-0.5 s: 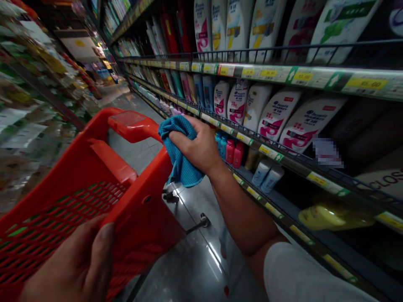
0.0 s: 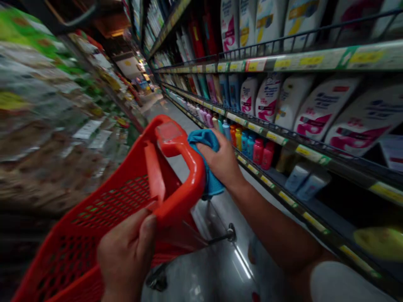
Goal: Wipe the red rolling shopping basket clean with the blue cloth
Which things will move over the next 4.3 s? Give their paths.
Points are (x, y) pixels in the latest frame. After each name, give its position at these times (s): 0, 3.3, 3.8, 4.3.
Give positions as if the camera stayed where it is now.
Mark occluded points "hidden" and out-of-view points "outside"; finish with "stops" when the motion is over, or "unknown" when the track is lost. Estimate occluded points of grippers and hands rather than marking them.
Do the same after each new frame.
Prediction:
red rolling shopping basket: (123, 206) hidden outside outside
blue cloth: (207, 159) hidden outside hidden

